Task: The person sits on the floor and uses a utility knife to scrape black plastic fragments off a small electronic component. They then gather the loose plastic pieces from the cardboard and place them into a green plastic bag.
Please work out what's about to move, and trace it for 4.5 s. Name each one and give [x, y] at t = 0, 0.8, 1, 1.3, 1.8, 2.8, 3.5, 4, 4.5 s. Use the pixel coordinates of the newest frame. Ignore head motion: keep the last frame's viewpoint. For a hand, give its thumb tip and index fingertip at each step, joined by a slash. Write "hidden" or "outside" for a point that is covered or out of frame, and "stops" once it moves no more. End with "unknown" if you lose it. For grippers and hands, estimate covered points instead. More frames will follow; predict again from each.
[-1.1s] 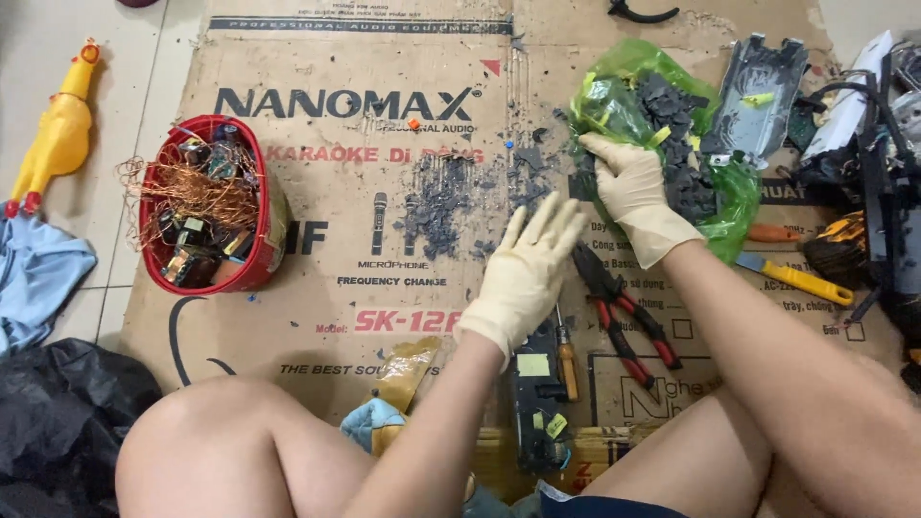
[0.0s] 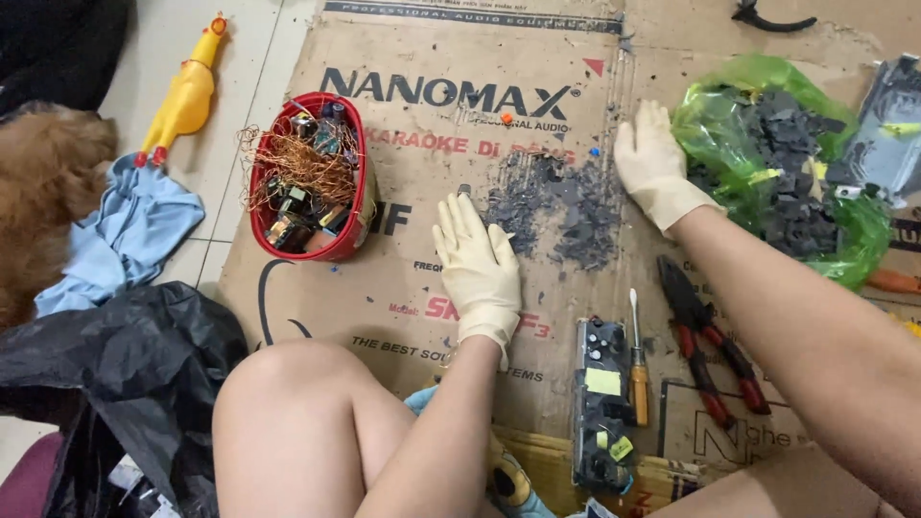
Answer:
green plastic bag of scraps: [777, 165] [777, 165] [765, 153] [793, 171] [835, 155] [813, 153] [777, 181] [775, 172] [764, 173]
grey rectangular casing shell: [891, 127] [891, 127] [891, 127] [891, 127] [891, 127] [891, 127] outside outside [903, 123]
pile of black plastic fragments: [554, 209] [561, 199] [619, 202] [646, 225] stops
left hand: [496, 231]/[460, 195] [498, 219]/[462, 190] [561, 194]/[539, 163] [804, 184]/[749, 176] [757, 50]/[753, 68] [675, 109]/[679, 130] [666, 141]/[666, 160] [638, 141]/[640, 144] [702, 151]/[715, 131]
right hand: [615, 127]/[635, 100] [611, 157]/[615, 130] [812, 192]/[824, 200] [879, 223]/[886, 228] outside outside outside outside [816, 168]/[804, 162]

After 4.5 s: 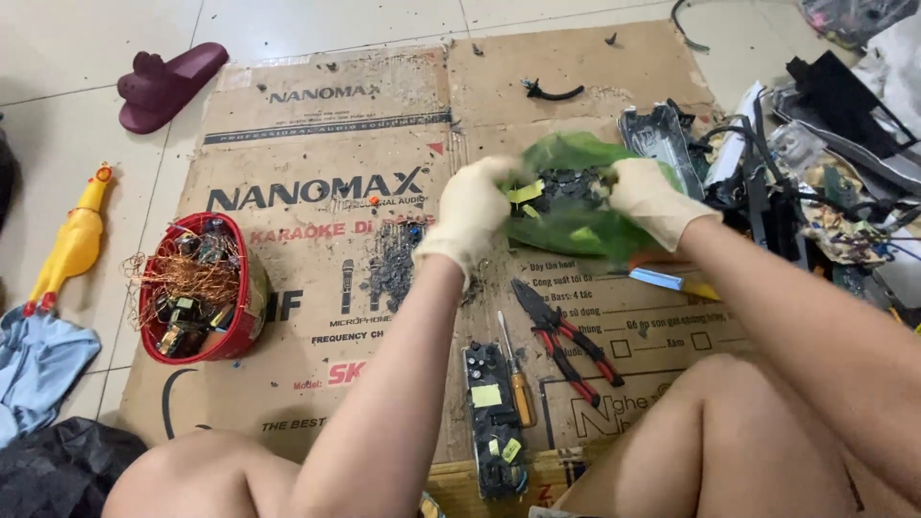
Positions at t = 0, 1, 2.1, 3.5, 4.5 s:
green plastic bag of scraps: [578, 199] [571, 173] [603, 167] stops
pile of black plastic fragments: [403, 262] [403, 262] [414, 255] [415, 252] [468, 155]
left hand: [508, 189]/[513, 173] [460, 138]/[456, 116] [357, 230]/[336, 206] [419, 250]/[406, 233] [464, 140]/[444, 132]
right hand: [620, 189]/[613, 186] [620, 146]/[609, 135] [425, 201]/[429, 175] [413, 259]/[414, 241] [467, 156]/[472, 133]

